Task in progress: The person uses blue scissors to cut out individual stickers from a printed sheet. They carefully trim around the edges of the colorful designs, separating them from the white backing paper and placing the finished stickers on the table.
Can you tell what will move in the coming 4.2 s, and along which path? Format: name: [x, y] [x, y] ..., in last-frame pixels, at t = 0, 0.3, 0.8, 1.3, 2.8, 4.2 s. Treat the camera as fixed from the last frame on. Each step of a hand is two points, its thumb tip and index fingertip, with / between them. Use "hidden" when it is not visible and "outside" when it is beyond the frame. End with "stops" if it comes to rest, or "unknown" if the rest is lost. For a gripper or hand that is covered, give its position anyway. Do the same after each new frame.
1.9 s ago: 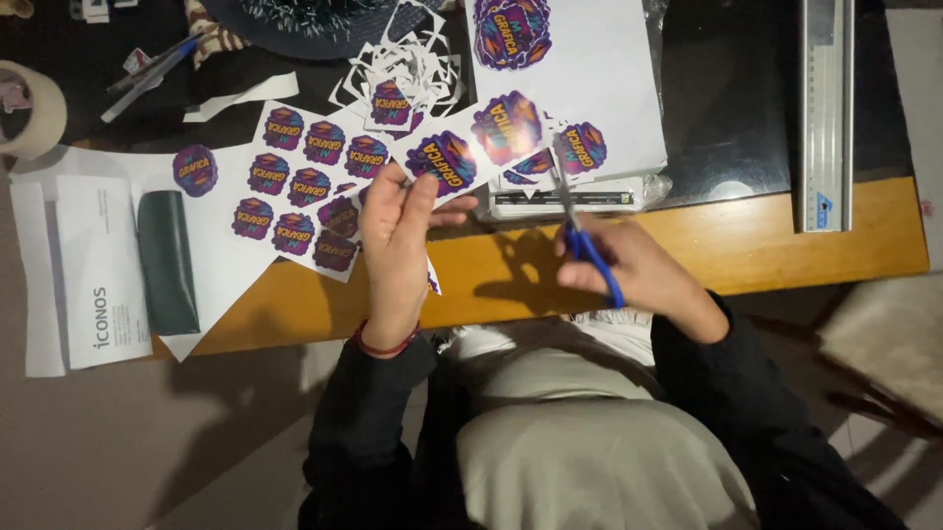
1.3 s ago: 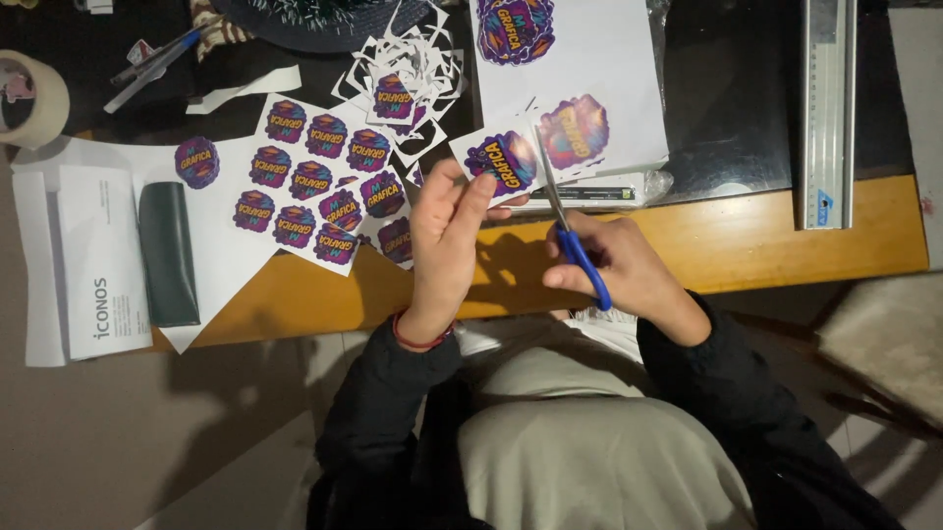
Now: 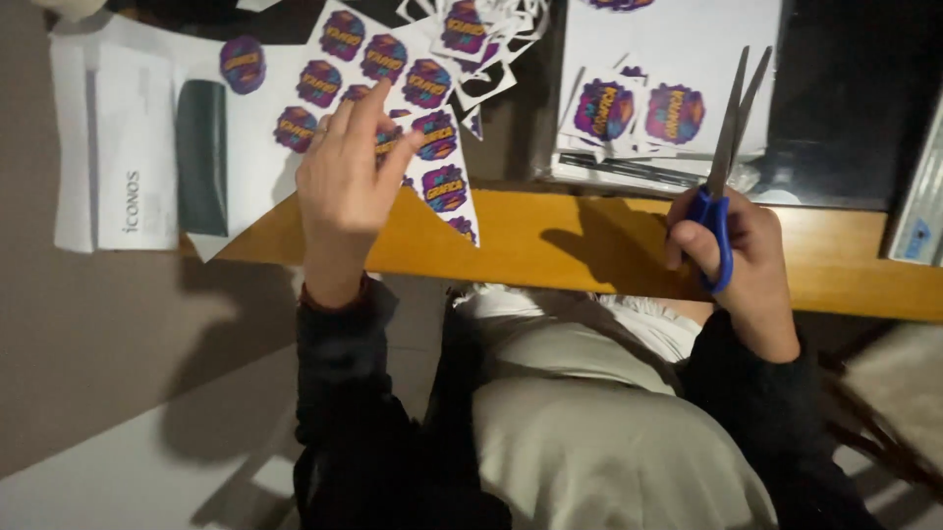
blue-handled scissors: [716, 194] [693, 208] [573, 230] [496, 170] [510, 229] [524, 234]
triangular sticker sheet: [432, 155] [426, 154] [347, 125] [340, 161] [392, 160] [414, 171]
left hand: [421, 138]/[389, 86] [436, 165]/[404, 92] [339, 126]/[347, 95] [368, 167]/[371, 153] [415, 146]/[365, 173] [440, 141]/[371, 156]
right hand: [676, 223]/[672, 231] [647, 247]/[653, 245] [555, 278]/[564, 260] [471, 223]/[489, 200] [500, 288]/[521, 245] [512, 292]/[542, 248]

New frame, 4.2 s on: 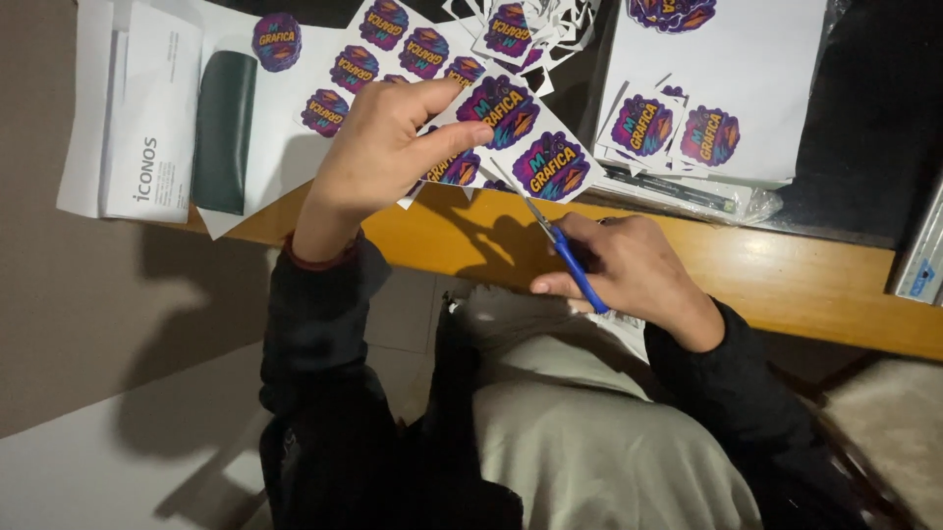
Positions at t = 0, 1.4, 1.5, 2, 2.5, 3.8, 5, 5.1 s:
blue-handled scissors: [553, 233] [575, 233] [575, 232] [595, 236] [584, 202] [707, 214] [731, 212] [715, 214]
triangular sticker sheet: [511, 141] [544, 155] [552, 161] [590, 166] [594, 139] [737, 126] [661, 108] [661, 108]
left hand: [489, 130]/[420, 137] [522, 116]/[467, 156] [528, 121]/[480, 166] [560, 127]/[531, 184] [560, 100]/[536, 119] [664, 119]/[658, 141] [501, 142]/[485, 111] [499, 162]/[474, 125]
right hand: [537, 289]/[568, 249] [566, 291]/[612, 268] [565, 290]/[602, 266] [579, 285]/[597, 257] [564, 248]/[599, 224] [665, 253]/[684, 241] [690, 240]/[689, 243] [676, 244]/[679, 248]

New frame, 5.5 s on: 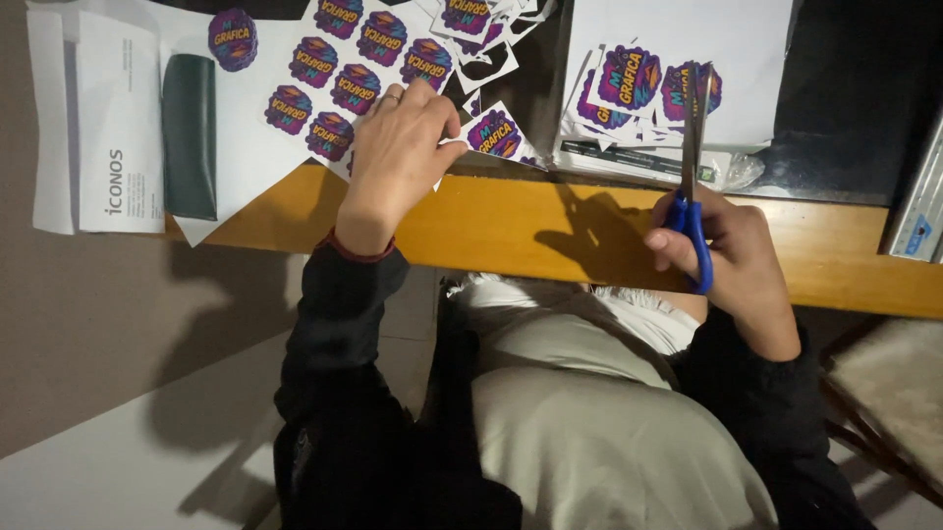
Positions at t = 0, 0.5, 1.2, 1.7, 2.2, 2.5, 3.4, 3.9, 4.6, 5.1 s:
blue-handled scissors: [688, 199] [668, 209] [653, 227] [659, 234] [651, 233] [645, 234] [668, 229] [584, 240] [574, 193] [579, 193]
rectangular sheet of stickers: [355, 88] [355, 88] [355, 88] [355, 88] [360, 86] [358, 83] [351, 91] [351, 3] [463, 13] [469, 17]
small triangular sticker offcut: [495, 135] [502, 133] [507, 134] [490, 14] stops
left hand: [462, 145]/[449, 132] [484, 144]/[496, 100] [489, 136]/[500, 117] outside [365, 59]/outside [363, 46]/outside [299, 26]/outside outside [286, 15]/outside [290, 21]/outside
right hand: [645, 233]/[654, 235] [630, 256]/[638, 238] [618, 271]/[629, 259] [623, 277]/[632, 267] [615, 279]/[625, 263] [614, 280]/[624, 268] [631, 273]/[645, 262] [571, 299]/[572, 258] [542, 257]/[555, 217] [549, 261]/[563, 220]

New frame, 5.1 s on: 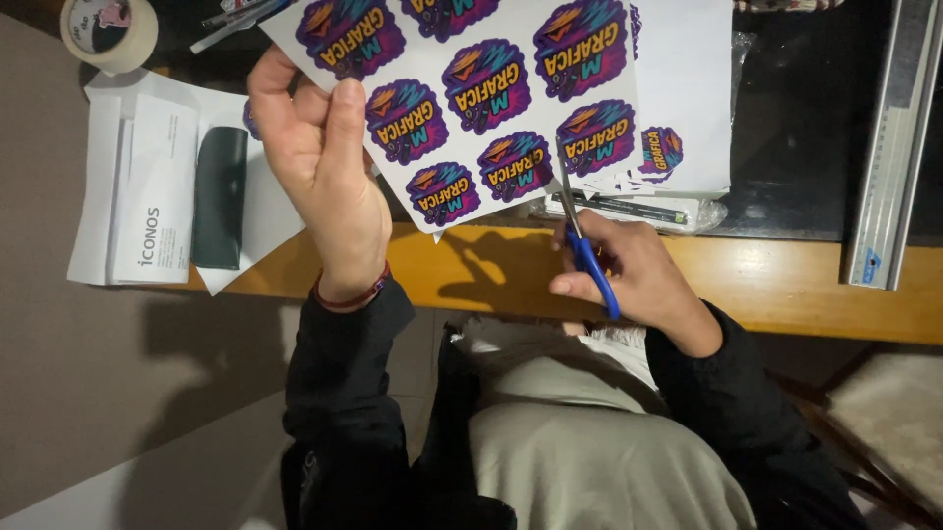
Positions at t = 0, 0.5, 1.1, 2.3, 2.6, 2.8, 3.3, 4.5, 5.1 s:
blue-handled scissors: [573, 228] [582, 231] [586, 224] [554, 208] [556, 208] [557, 206] [556, 198] [504, 248] [514, 242]
rectangular sheet of stickers: [485, 85] [489, 84] [503, 138] [470, 164] [474, 163] [477, 165] [487, 191] [347, 114] [353, 116]
narrow three-sticker strip: hidden hidden hidden hidden hidden hidden [575, 145] [495, 219] [495, 219]
left hand: [344, 92]/[302, 56] [379, 110]/[338, 58] [413, 153]/[378, 85] [401, 169]/[383, 104] [402, 179]/[384, 117] [408, 181]/[395, 122] [420, 210]/[409, 156] [359, 114]/[323, 67] [363, 122]/[315, 70]
right hand: [551, 287]/[560, 254] [556, 285]/[580, 270] [552, 277]/[606, 270] [537, 266]/[547, 239] [529, 263]/[546, 234] [527, 259]/[548, 237] [523, 251]/[543, 227] [490, 307]/[507, 273] [497, 297]/[517, 275]

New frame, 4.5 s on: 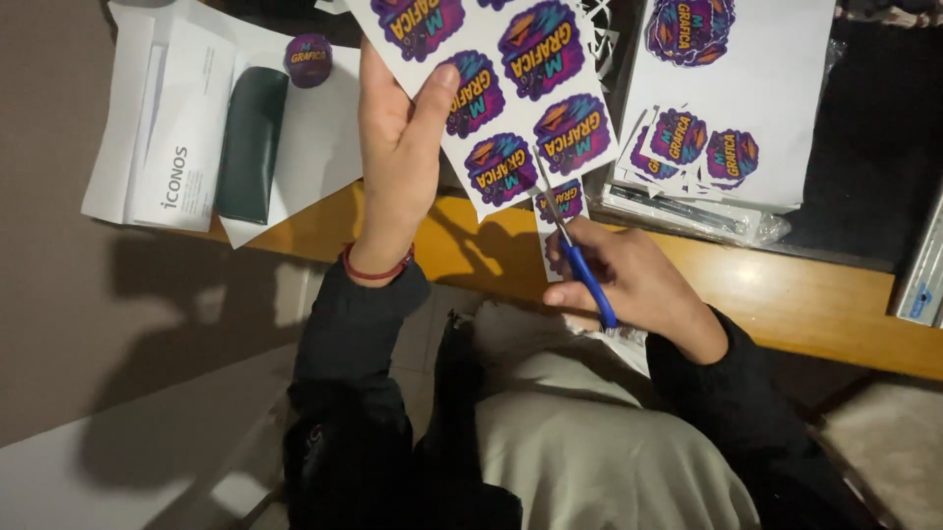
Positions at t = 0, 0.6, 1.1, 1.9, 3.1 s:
blue-handled scissors: [564, 240] [574, 234] [568, 236] [570, 230] [584, 182]
rectangular sheet of stickers: [504, 74] [511, 80] [529, 123] [545, 159] [504, 183]
left hand: [444, 74]/[412, 16] [449, 85]/[405, 18] [477, 130]/[450, 92] [498, 168]/[483, 126] [501, 166]/[502, 141]
right hand: [545, 300]/[560, 266] [550, 290]/[570, 269] [545, 291]/[561, 268] [540, 281]/[566, 267] [552, 216]/[559, 225]

